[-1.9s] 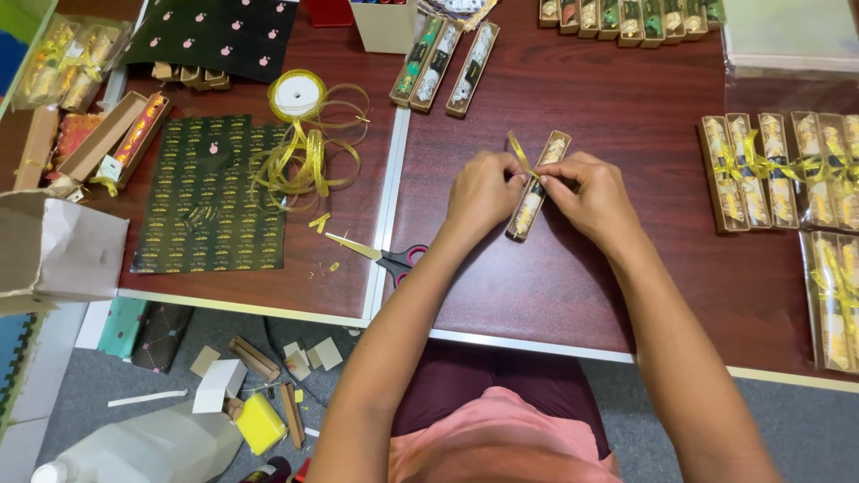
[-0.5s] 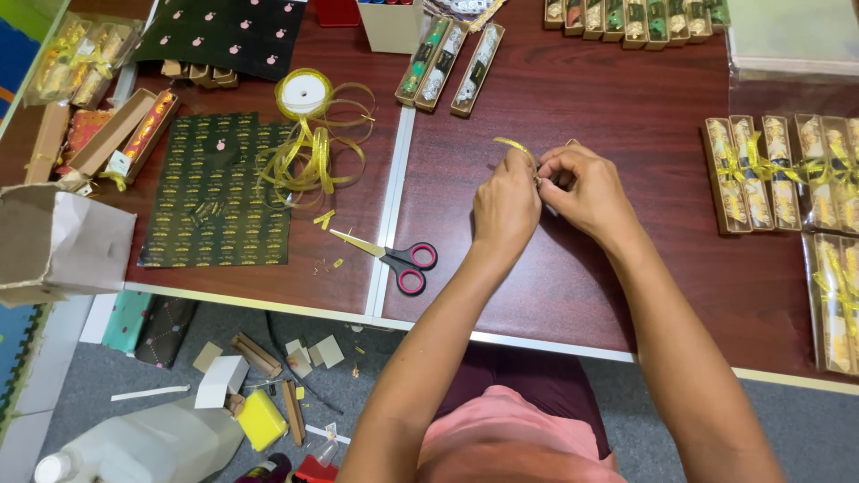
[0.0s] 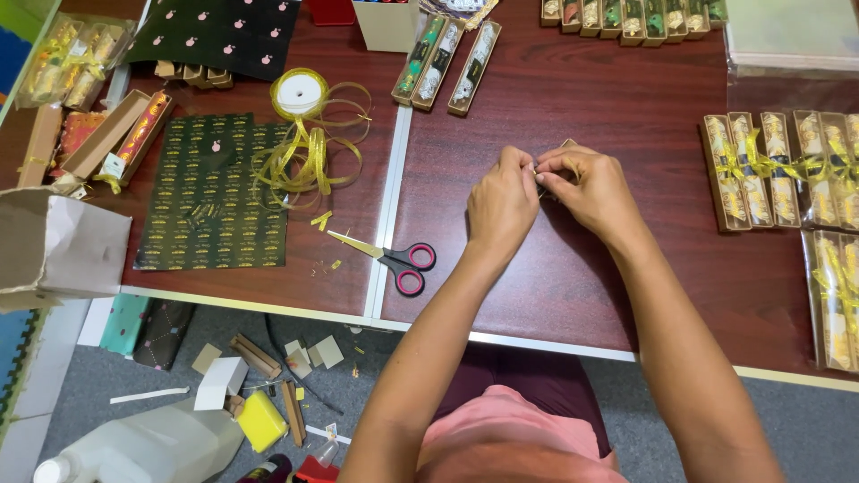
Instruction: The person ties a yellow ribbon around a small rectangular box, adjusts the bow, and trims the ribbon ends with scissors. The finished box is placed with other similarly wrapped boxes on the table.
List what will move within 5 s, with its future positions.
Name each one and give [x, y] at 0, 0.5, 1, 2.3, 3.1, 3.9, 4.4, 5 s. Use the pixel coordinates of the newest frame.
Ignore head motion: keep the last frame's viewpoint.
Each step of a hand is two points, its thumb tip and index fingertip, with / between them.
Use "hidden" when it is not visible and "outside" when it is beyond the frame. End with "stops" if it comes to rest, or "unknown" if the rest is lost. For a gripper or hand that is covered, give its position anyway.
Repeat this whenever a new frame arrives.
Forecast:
narrow cardboard box with a cream and gold roll: [548, 178] [538, 182] [544, 180] [541, 186] [544, 193] [542, 198] stops
left hand: [529, 171]/[525, 168] [531, 190]/[529, 166] [533, 188]/[533, 168] [533, 190]/[538, 173] [535, 186]/[545, 174] [536, 193]/[536, 173] [532, 190]/[532, 177] [534, 191]/[538, 185]
right hand: [540, 180]/[538, 174] [537, 182]/[535, 171] [574, 228]/[572, 192] [547, 170]/[544, 170] [545, 178]/[542, 173] [542, 185]/[537, 181] [547, 186]/[539, 172] [546, 182]/[553, 163]

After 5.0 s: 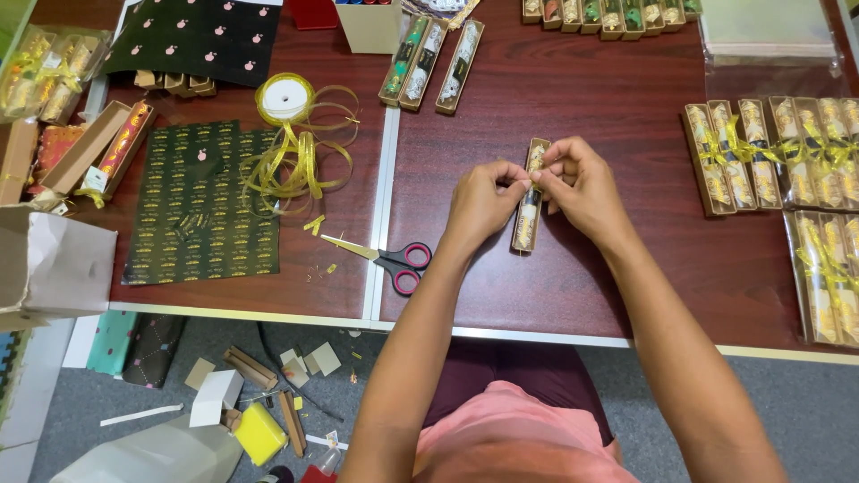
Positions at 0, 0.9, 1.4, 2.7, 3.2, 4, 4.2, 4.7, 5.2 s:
right hand: [537, 177]/[543, 158] [539, 183]/[538, 186] [540, 193]/[538, 180] [541, 187]/[540, 177] [538, 186]/[536, 178] [536, 190]/[537, 185] [537, 191]/[535, 186] [533, 196]/[531, 190] [531, 188]/[538, 191]

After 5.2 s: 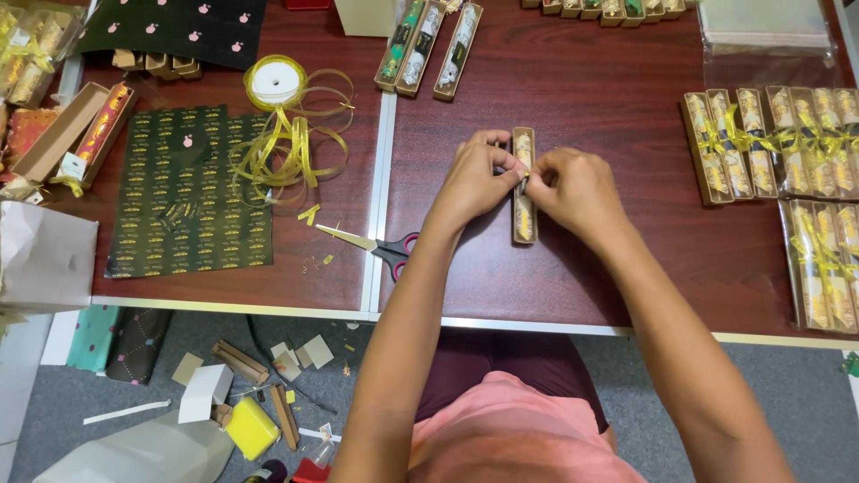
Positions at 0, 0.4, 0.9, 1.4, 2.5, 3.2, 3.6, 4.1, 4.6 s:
narrow cardboard box with a cream and gold roll: [523, 185] [527, 190] [530, 193] [534, 195] [533, 201] [540, 200] [546, 205] [537, 203] [538, 190]
short piece of yellow ribbon: [523, 178] [531, 179] [533, 182] [535, 186] [537, 199] [543, 200] [547, 202] [539, 200] [535, 190]
left hand: [516, 175]/[522, 173] [522, 179]/[522, 175] [521, 182]/[524, 178] [522, 185]/[521, 182] [540, 232]/[529, 202] [541, 239]/[529, 205] [523, 212]/[531, 209] [513, 200]/[524, 198] [531, 192]/[525, 193]
right hand: [530, 176]/[537, 180] [541, 179]/[545, 188] [536, 192]/[543, 193] [549, 192]/[545, 198] [543, 211]/[547, 210] [559, 203]/[563, 213] [559, 206]/[567, 213] [555, 211]/[559, 216] [544, 210]/[550, 216]

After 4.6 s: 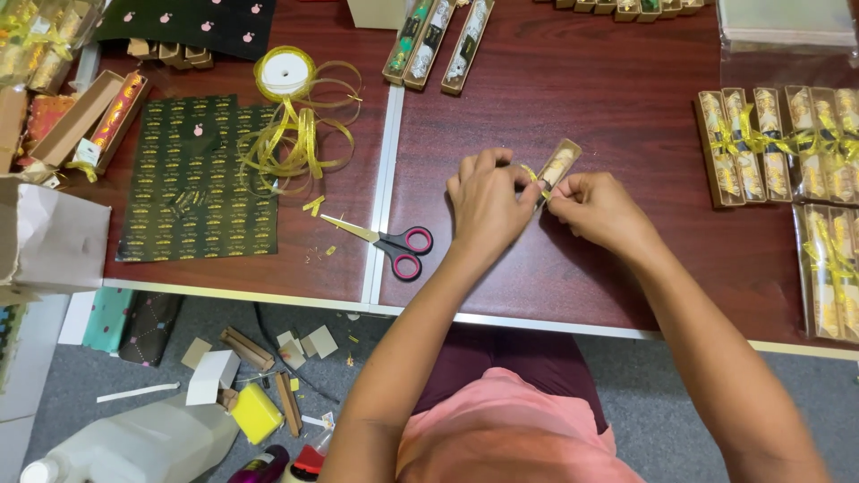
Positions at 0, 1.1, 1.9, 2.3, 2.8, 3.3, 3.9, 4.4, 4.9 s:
narrow cardboard box with a cream and gold roll: [544, 185] [534, 195] [536, 197] [540, 197] [539, 196] [541, 201] [548, 205] [556, 210] [556, 212]
short piece of yellow ribbon: [541, 185] [538, 186] [541, 186] [538, 190] [539, 193] [544, 198] [548, 201] [558, 205] [555, 208]
left hand: [536, 188]/[530, 188] [532, 182]/[532, 184] [533, 185]/[533, 186] [527, 191]/[534, 188] [530, 212]/[538, 186] [539, 192]/[545, 182] [537, 188]/[539, 187] [545, 197]/[543, 197] [546, 199]/[545, 197]
right hand: [549, 206]/[556, 213] [501, 248]/[501, 242] [536, 227]/[555, 220] [542, 203]/[544, 209] [544, 200]/[543, 206] [546, 209]/[548, 216] [556, 214]/[560, 223] [580, 202]/[575, 196] [558, 222]/[553, 207]

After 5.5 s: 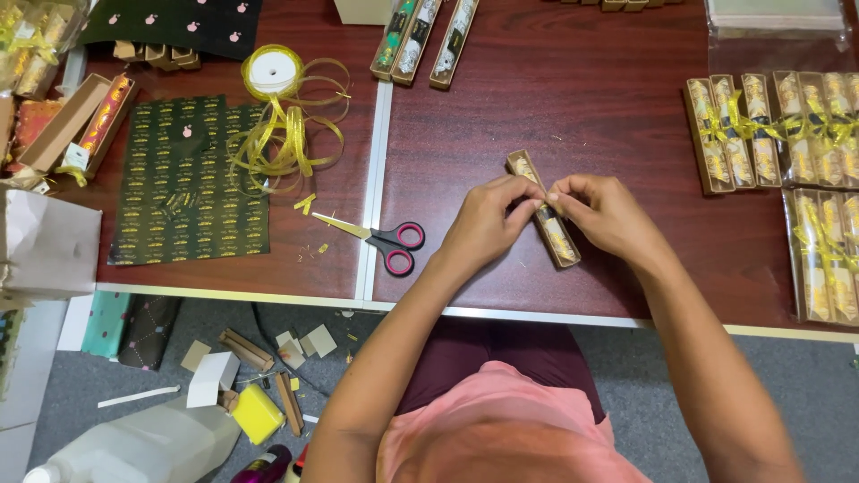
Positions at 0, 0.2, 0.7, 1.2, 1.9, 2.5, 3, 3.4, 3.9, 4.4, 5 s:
left hand: [539, 201]/[547, 197] [535, 204]/[544, 200] [536, 209]/[543, 186] [538, 207]/[544, 192] [535, 203]/[540, 192] [534, 198]/[541, 187] [533, 205]/[535, 196] [531, 202]/[536, 195] [531, 200]/[533, 195] stops
right hand: [555, 201]/[550, 203] [547, 199]/[543, 200] [536, 206]/[536, 187] [549, 209]/[552, 179] [539, 195]/[541, 186] [545, 200]/[539, 196] [544, 200]/[540, 195] [544, 204]/[539, 206] [539, 200]/[538, 193] [543, 203]/[537, 203] [542, 200]/[541, 200]

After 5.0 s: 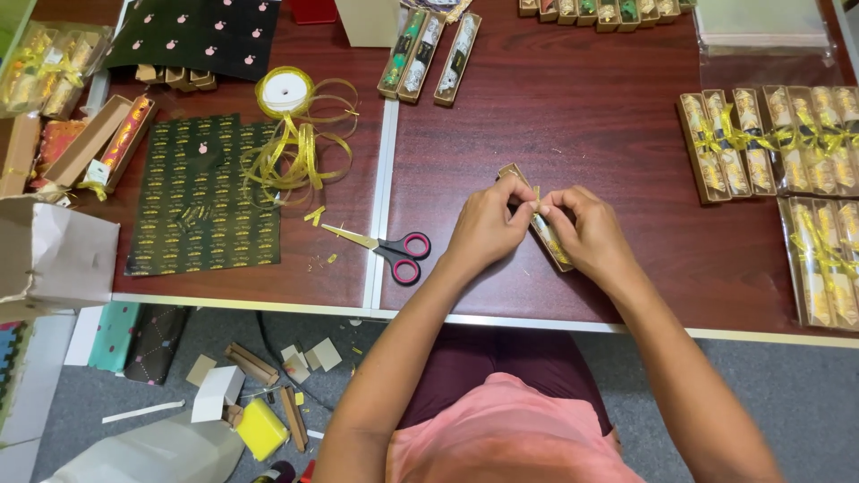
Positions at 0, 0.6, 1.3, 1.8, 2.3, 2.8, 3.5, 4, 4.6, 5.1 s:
scissors with black and pink handles: [378, 246] [378, 246] [378, 246] [378, 246] [378, 246] [377, 247] [612, 155] [604, 193] [599, 179] [596, 176]
right hand: [544, 210]/[543, 211] [545, 210]/[548, 213] [547, 211]/[547, 210] [546, 215]/[548, 211] [504, 253]/[505, 245] [407, 252]/[407, 245] [608, 205]/[606, 171] [652, 193]/[623, 171] [640, 172]/[609, 157] [636, 167]/[605, 148]

